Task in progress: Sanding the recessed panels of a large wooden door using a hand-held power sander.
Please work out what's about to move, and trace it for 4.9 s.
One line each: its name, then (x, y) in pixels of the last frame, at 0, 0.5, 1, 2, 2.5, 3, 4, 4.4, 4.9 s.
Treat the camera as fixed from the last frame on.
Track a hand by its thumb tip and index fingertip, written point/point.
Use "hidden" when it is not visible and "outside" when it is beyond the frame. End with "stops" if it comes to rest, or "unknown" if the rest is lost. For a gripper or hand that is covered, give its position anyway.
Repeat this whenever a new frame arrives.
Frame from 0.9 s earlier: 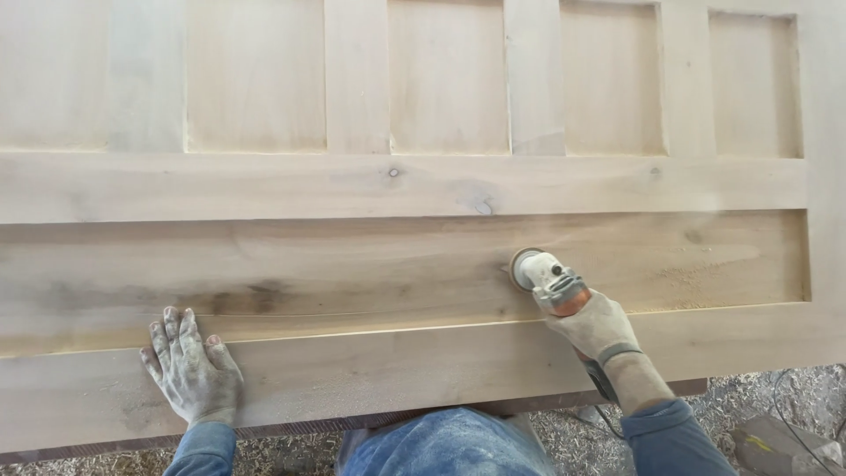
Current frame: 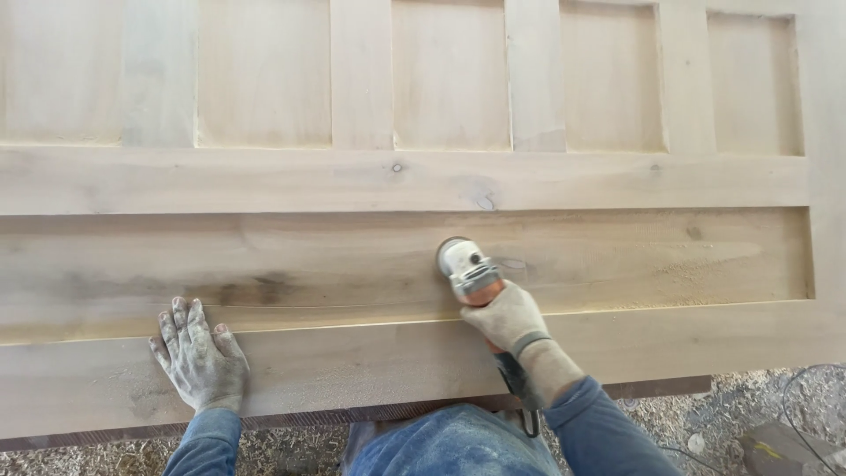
orange and grey power sander: (476, 280) (550, 292) (549, 299) (584, 256) (608, 262) (397, 251) (699, 253) (565, 245) (306, 254)
left hand: (218, 326)/(191, 299) (219, 326)/(192, 300) (221, 323)/(191, 300) (222, 326)/(193, 300) (221, 323)/(192, 298) (214, 322)/(183, 296) (469, 270)/(450, 228) (277, 321)/(239, 292) (181, 361)/(134, 344)
right hand: (465, 313)/(482, 302) (536, 322)/(555, 312) (525, 322)/(543, 319) (569, 285)/(594, 282) (582, 279)/(606, 287) (396, 281)/(422, 269) (675, 269)/(690, 276) (555, 269)/(570, 261) (320, 289)/(341, 268)

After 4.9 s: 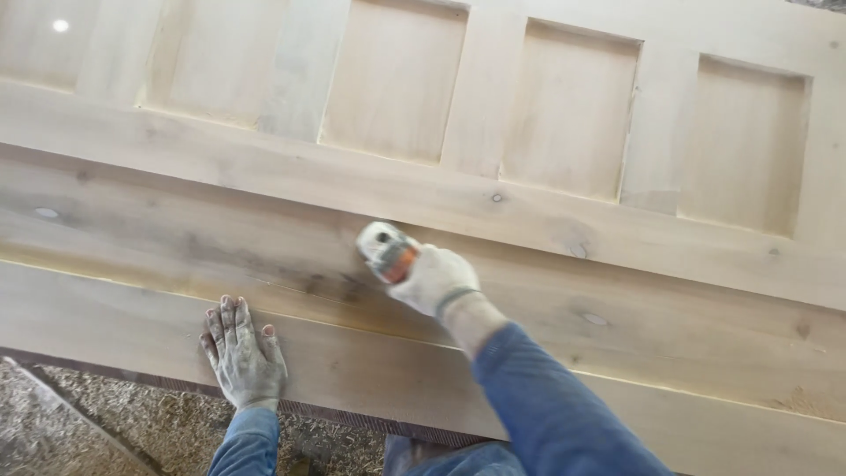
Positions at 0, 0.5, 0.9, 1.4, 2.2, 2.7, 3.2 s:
orange and grey power sander: (394, 258) (550, 288) (769, 342) outside outside outside outside
left hand: (267, 323)/(236, 297) (286, 311)/(251, 284) (465, 283)/(419, 246) (608, 282)/(558, 251) (598, 289)/(553, 255) (593, 284)/(549, 252) (601, 279)/(556, 246)
right hand: (398, 293)/(420, 279) (542, 314)/(562, 303) (752, 370)/(772, 367) outside outside outside outside

